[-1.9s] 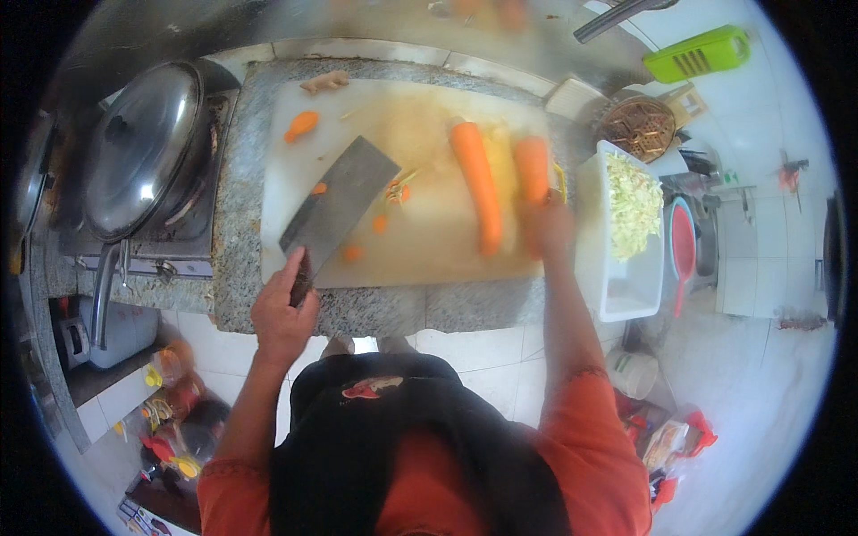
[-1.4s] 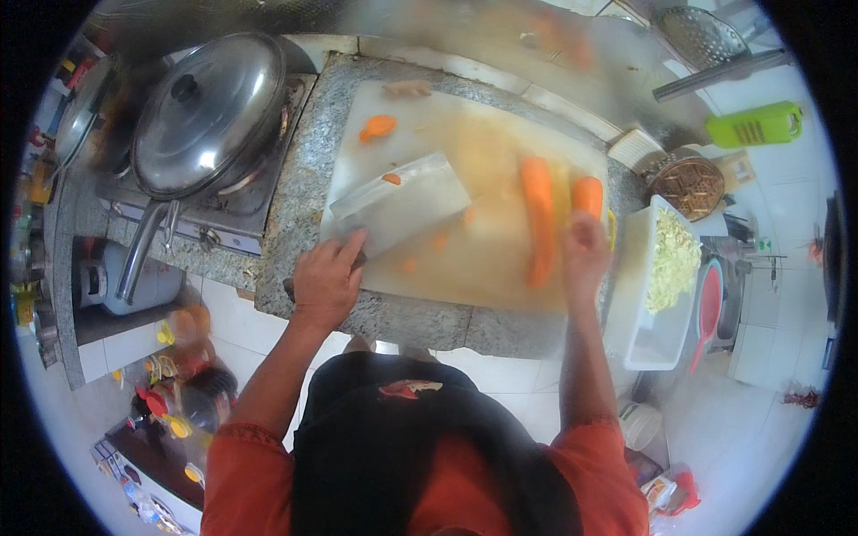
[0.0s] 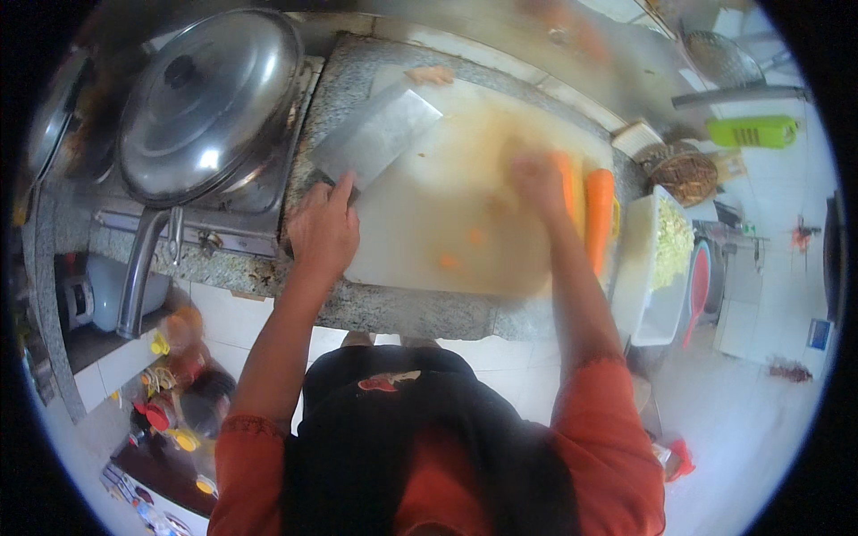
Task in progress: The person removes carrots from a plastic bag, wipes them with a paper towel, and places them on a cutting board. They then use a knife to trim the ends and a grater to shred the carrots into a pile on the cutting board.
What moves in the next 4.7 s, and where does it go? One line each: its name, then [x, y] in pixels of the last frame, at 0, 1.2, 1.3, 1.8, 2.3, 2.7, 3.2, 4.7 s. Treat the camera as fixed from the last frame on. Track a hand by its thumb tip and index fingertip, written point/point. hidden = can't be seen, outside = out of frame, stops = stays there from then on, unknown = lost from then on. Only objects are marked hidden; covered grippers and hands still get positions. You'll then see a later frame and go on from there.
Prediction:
steel cleaver: [369, 145] [401, 155] stops
bunch of carrot ends and scraps: [531, 180] [517, 262] [511, 260] [497, 261] [502, 271] [495, 278] [502, 284] [626, 465]
steel wok lid with black knob: [208, 105] [208, 105] [208, 105] [208, 105] [200, 85] [154, 81] [213, 98] hidden
left hand: [347, 214]/[347, 178] [474, 250]/[475, 244] [491, 260]/[492, 254] [307, 83]/[300, 72] [168, 55]/[167, 44] [132, 47]/[140, 36] [191, 74]/[195, 59] [622, 398]/[622, 397]
right hand: [515, 170]/[513, 166] [541, 255]/[533, 245] [531, 257]/[522, 246] [516, 255]/[501, 250] [519, 262]/[511, 257] [518, 263]/[505, 257] [521, 273]/[514, 266] [635, 472]/[638, 471]

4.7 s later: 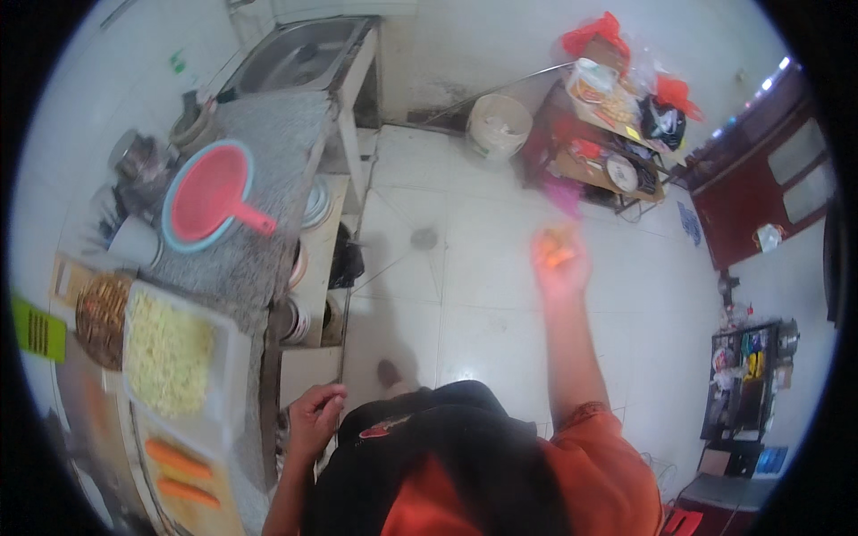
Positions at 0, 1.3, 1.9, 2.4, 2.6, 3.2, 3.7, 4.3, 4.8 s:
green plastic grater: [39, 330] [39, 330] [39, 330] [32, 324] [30, 317] hidden outside outside [236, 526]
left hand: [338, 399]/[342, 390] [440, 390]/[438, 390] [403, 482]/[403, 474] [358, 527]/[357, 520] [352, 527]/[350, 520] outside/[294, 535] outside outside outside/[252, 534]
right hand: [576, 232]/[576, 228] [469, 320]/[468, 325] [284, 365]/[283, 365] [47, 344]/[34, 285] [39, 342]/[28, 286] unknown

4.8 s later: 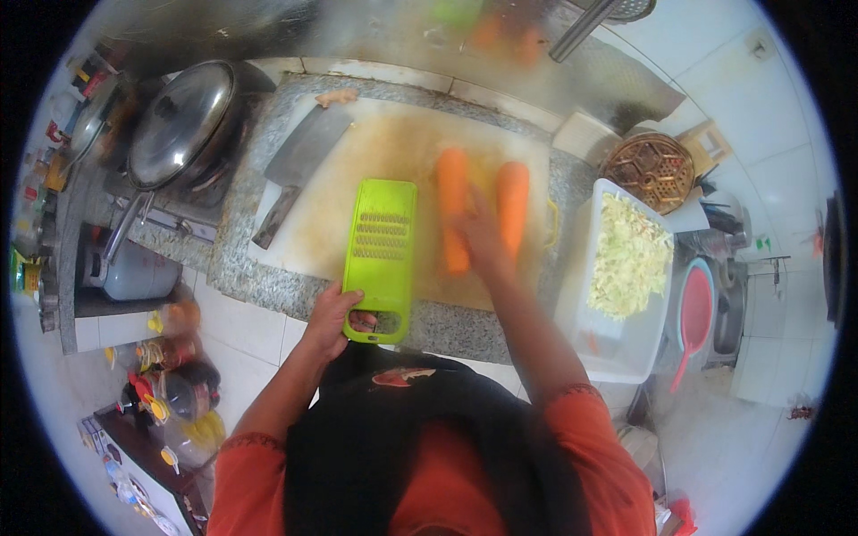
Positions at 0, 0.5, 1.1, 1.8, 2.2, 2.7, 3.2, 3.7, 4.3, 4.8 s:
long curved carrot: [454, 209] [459, 258] [423, 226] [432, 216] [441, 276] [431, 260] [444, 180] [447, 277] [434, 233] [444, 179]
green plastic grater: [381, 259] [402, 245] [398, 227] [407, 233] [416, 237] [418, 240] [419, 221] [432, 245] [408, 220] [412, 222]
left hand: [358, 291]/[366, 281] [387, 276]/[374, 239] [392, 263]/[375, 225] [409, 265]/[389, 229] [418, 271]/[400, 233] [422, 275]/[404, 235] [428, 248]/[414, 212] [432, 266]/[416, 227] [414, 242]/[397, 205] [417, 246]/[403, 211]
right hand: [450, 216]/[466, 190] [461, 284]/[473, 239] [439, 265]/[444, 221] [447, 238]/[450, 202] [452, 294]/[460, 250] [440, 253]/[439, 217] [449, 204]/[453, 184] [461, 293]/[465, 266] [445, 249]/[447, 221] [450, 184]/[459, 174]

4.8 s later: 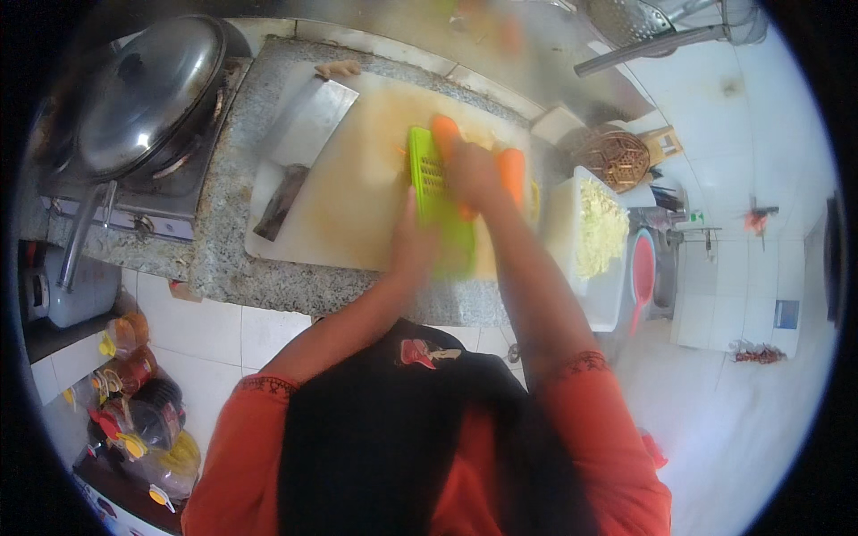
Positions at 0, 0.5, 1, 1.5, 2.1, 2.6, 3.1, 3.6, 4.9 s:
long curved carrot: [452, 158] [525, 207] [494, 219] [470, 247] [473, 223] [461, 151] [476, 194] [489, 229] [533, 189]
green plastic grater: [440, 201] [467, 203] [429, 196] [438, 208] [449, 214] [444, 187] [456, 205] [460, 207] [475, 199]
pile of shredded carrot: [421, 172] [421, 172] [396, 156] [403, 159] stops
left hand: [436, 224]/[412, 189] [447, 243]/[441, 195] [405, 228]/[391, 179] [421, 233]/[405, 194] [434, 237]/[417, 199] [439, 205]/[416, 171] [449, 230]/[429, 190] [450, 232]/[429, 192] [453, 242]/[445, 194]
right hand: [456, 163]/[460, 153] [510, 200]/[514, 185] [502, 236]/[493, 216] [475, 272]/[487, 225] [471, 234]/[483, 193] [455, 175]/[469, 150] [477, 204]/[489, 177] [494, 243]/[506, 216] [524, 190]/[534, 171]

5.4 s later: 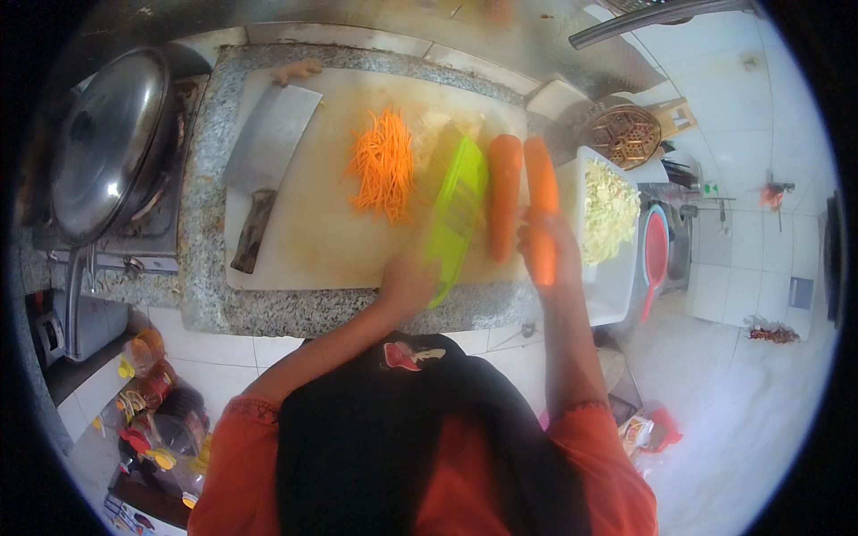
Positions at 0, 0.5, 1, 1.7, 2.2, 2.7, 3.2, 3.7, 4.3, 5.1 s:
long curved carrot: [542, 209] [519, 219] [479, 243] [478, 244] [464, 138] [462, 151] [466, 157] [471, 163] [470, 146] [504, 147]
green plastic grater: [453, 214] [424, 202] [433, 215] [451, 215] [448, 198] [446, 197] [452, 199] [455, 198] [454, 197] [469, 201]
left hand: [428, 266]/[420, 211] [400, 246]/[384, 194] [420, 251]/[400, 210] [435, 238]/[414, 200] [438, 221]/[414, 179] [442, 224]/[418, 185] [452, 235]/[430, 193] [454, 236]/[431, 194] [447, 229]/[428, 183] [452, 244]/[439, 194]
right hand: [546, 218]/[537, 204] [522, 245]/[510, 230] [491, 292]/[501, 250] [489, 277]/[498, 236] [456, 172]/[469, 140] [469, 188]/[479, 156] [474, 186]/[485, 159] [478, 200]/[487, 172] [463, 172]/[473, 145] [502, 171]/[508, 147]

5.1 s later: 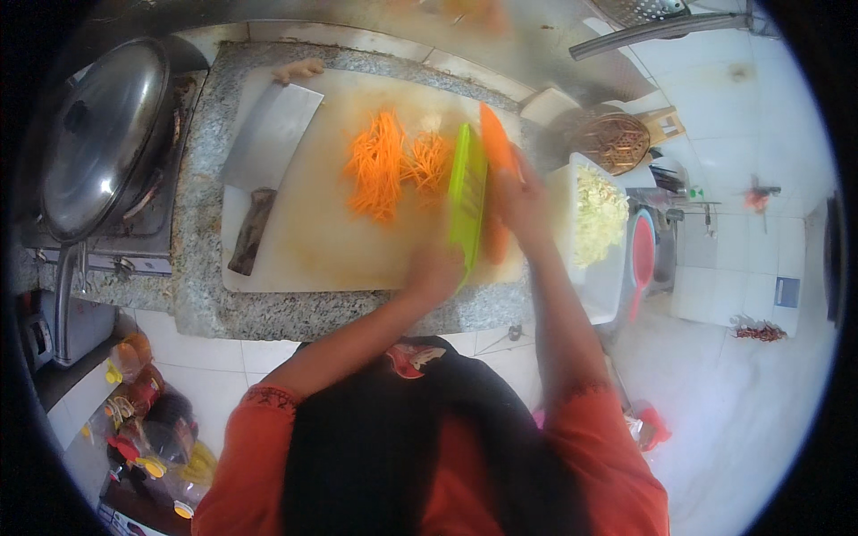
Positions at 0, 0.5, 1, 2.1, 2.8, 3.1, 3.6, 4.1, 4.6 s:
long curved carrot: [500, 151] [523, 207] [529, 226] [478, 210] [466, 207] [455, 163] [453, 181] [443, 155] [459, 207]
green plastic grater: [465, 204] [386, 181] [433, 206] [431, 205] [443, 218] [440, 192] [441, 203] [429, 185] [443, 203]
pile of shredded carrot: [382, 163] [345, 152] [367, 160] stops
left hand: [448, 246]/[436, 197] [379, 235]/[358, 177] [419, 258]/[410, 204] [409, 239]/[394, 193] [426, 248]/[410, 207] [430, 223]/[410, 182] [426, 232]/[410, 191] [422, 207]/[400, 172] [428, 231]/[409, 191]
right hand: [499, 175]/[503, 152] [543, 219]/[524, 218] [546, 241]/[530, 237] [499, 261]/[505, 232] [477, 241]/[478, 223] [467, 199]/[469, 182] [463, 219]/[464, 199] [452, 187]/[452, 170] [464, 215]/[459, 196]

